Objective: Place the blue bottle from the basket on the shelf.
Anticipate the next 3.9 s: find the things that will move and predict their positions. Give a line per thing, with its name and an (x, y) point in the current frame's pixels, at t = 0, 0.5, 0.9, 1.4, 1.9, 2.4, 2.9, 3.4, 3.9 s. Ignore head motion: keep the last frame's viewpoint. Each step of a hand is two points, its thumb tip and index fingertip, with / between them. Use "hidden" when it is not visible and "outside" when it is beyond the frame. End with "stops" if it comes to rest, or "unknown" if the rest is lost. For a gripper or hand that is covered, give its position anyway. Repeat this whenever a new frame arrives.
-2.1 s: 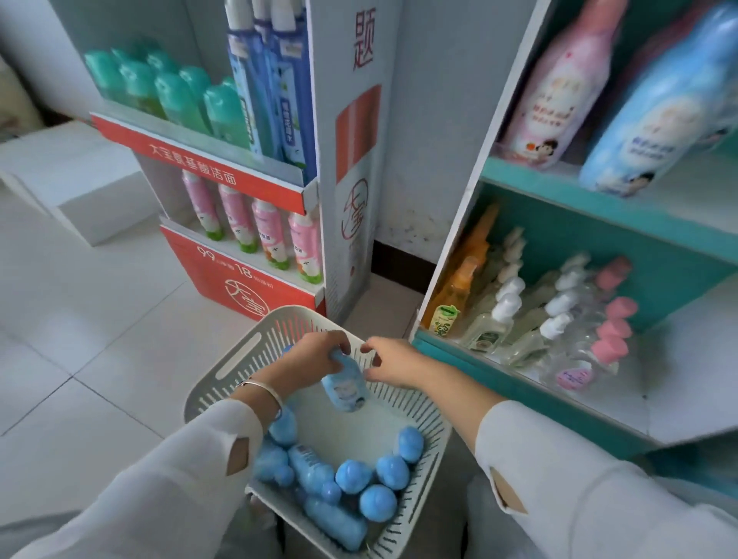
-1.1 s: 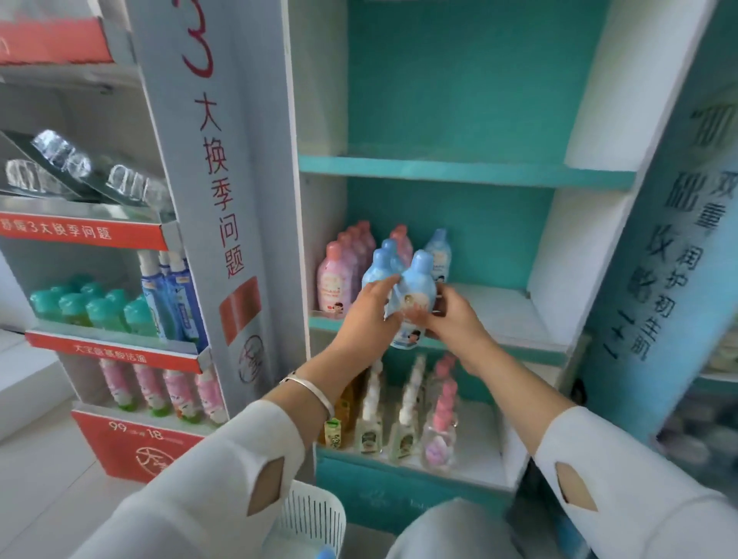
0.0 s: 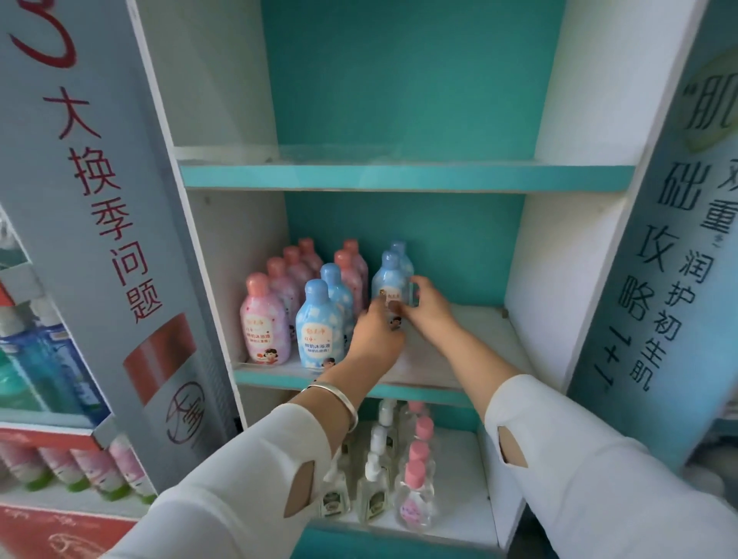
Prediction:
blue baby wash bottle: outside outside outside outside outside outside (167, 512) (174, 470) (351, 350)
left hand: (394, 327)/(388, 294) (256, 414)/(267, 393) outside outside outside outside (139, 530)/(159, 486) (211, 489)/(178, 452) (345, 359)/(343, 330)
right hand: (389, 301)/(403, 281) (282, 396)/(280, 397) outside outside outside outside (146, 515)/(176, 488) (215, 444)/(205, 441) (349, 351)/(355, 330)

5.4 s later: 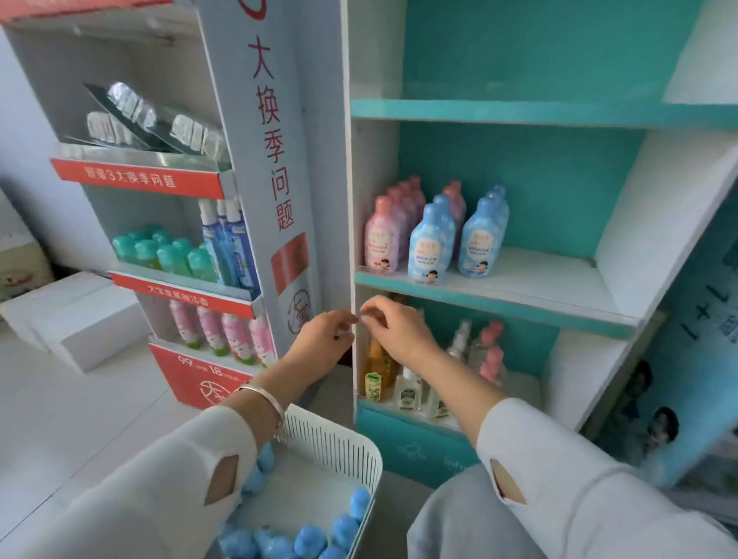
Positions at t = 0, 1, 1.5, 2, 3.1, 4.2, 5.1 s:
blue baby wash bottle: (274, 545) (274, 545) (280, 554) (276, 463) (402, 298) (480, 252) (480, 253)
left hand: (349, 332)/(358, 318) (261, 519)/(277, 501) (284, 546)/(293, 533) (284, 468)/(282, 442) (411, 332)/(402, 278) (468, 291)/(466, 255) (274, 407)/(282, 403)
right hand: (360, 315)/(359, 311) (288, 471)/(289, 469) (307, 469)/(308, 469) (298, 453)/(296, 444) (390, 305)/(403, 291) (462, 264)/(497, 250) (324, 408)/(322, 399)

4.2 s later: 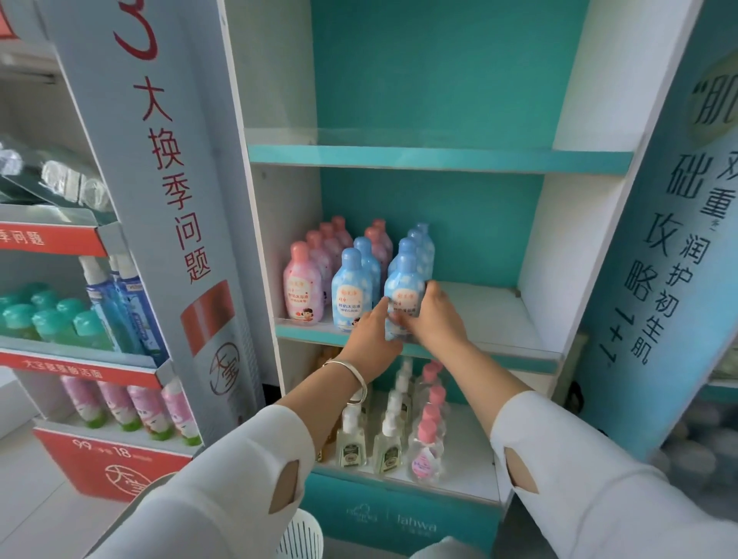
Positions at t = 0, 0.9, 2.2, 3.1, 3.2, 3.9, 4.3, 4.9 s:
blue baby wash bottle: outside outside outside (200, 499) (202, 475) (412, 305) (486, 268) (460, 252)
left hand: (393, 339)/(390, 299) (178, 504)/(191, 495) outside (212, 497)/(210, 448) (219, 474)/(212, 424) (414, 315)/(399, 263) (465, 307)/(459, 265) (453, 268)/(458, 272)
right hand: (386, 309)/(421, 290) (242, 494)/(242, 481) outside (219, 522)/(222, 467) (210, 513)/(211, 465) (404, 334)/(403, 307) (454, 286)/(483, 271) (443, 265)/(466, 261)

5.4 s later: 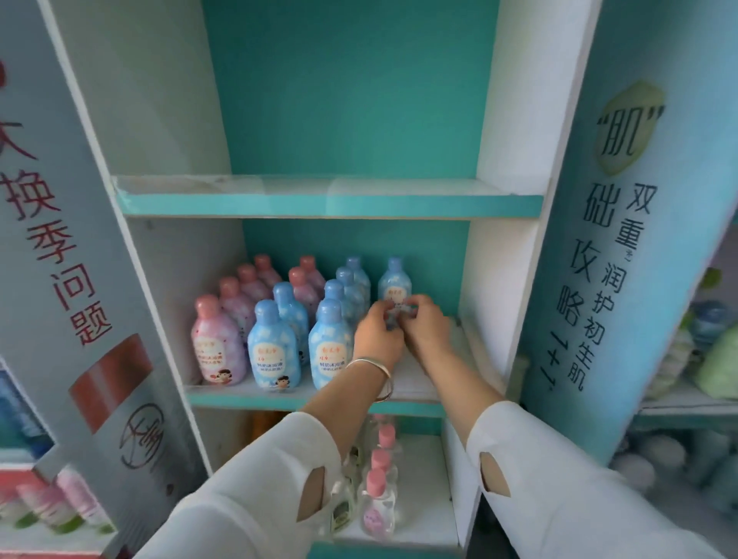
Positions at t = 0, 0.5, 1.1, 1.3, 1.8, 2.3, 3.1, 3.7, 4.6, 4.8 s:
blue baby wash bottle: hidden hidden hidden hidden outside outside (319, 362) (391, 309) (392, 298) (392, 298)
left hand: (391, 323)/(392, 303) (176, 469)/(190, 469) outside outside outside outside (281, 386)/(286, 356) (376, 357)/(388, 340) (85, 530)/(103, 510) outside
right hand: (396, 314)/(402, 304) (223, 486)/(225, 494) outside outside outside outside (303, 375)/(322, 345) (376, 323)/(394, 300) (145, 486)/(148, 469) (71, 554)/(74, 535)

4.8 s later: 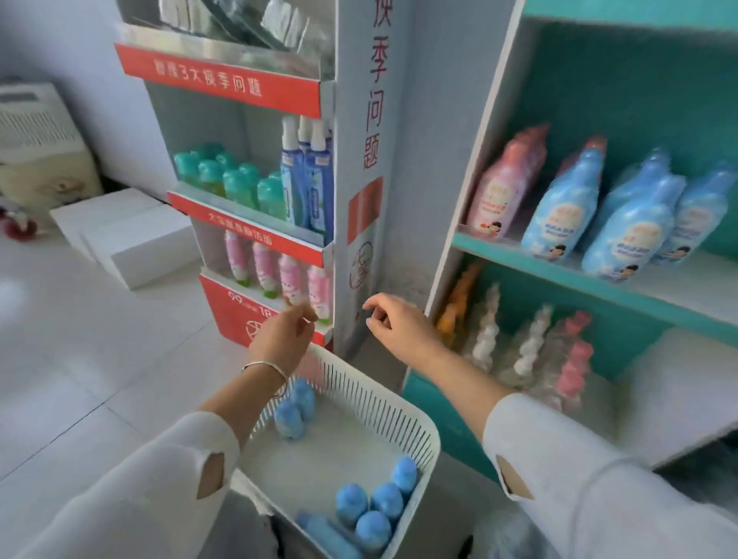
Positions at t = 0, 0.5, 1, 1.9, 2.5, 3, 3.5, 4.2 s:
blue baby wash bottle: (288, 420) (288, 420) (293, 422) (339, 356) (576, 279) (718, 242) (694, 245) (711, 221)
left hand: (307, 325)/(315, 319) (291, 392)/(294, 380) (288, 409)/(291, 397) (339, 322)/(328, 319) (581, 259)/(579, 230) (660, 284)/(669, 266) (641, 291)/(650, 281) (370, 343)/(375, 342)
right hand: (366, 315)/(363, 304) (321, 373)/(316, 366) (316, 394)/(314, 388) (329, 371)/(340, 345) (557, 290)/(583, 254) (700, 253)/(735, 234) (682, 256)/(732, 231) (429, 350)/(418, 338)

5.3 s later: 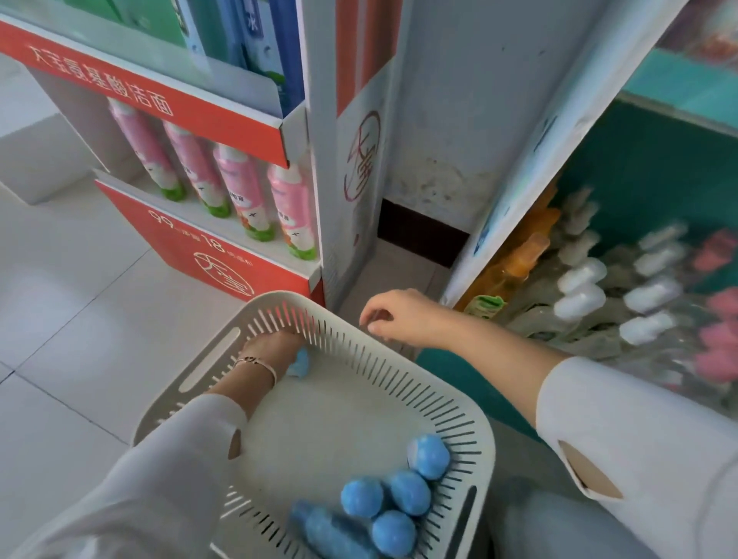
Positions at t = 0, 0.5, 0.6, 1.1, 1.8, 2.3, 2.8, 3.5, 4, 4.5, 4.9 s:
blue baby wash bottle: (296, 360) (313, 387) (331, 383) (691, 365) hidden outside outside outside outside hidden hidden
left hand: (298, 345)/(303, 333) (313, 356)/(319, 332) (325, 350)/(329, 320) unknown
right hand: (365, 323)/(357, 322) (358, 356)/(350, 328) (357, 374)/(346, 328) (532, 406)/(532, 281) unknown

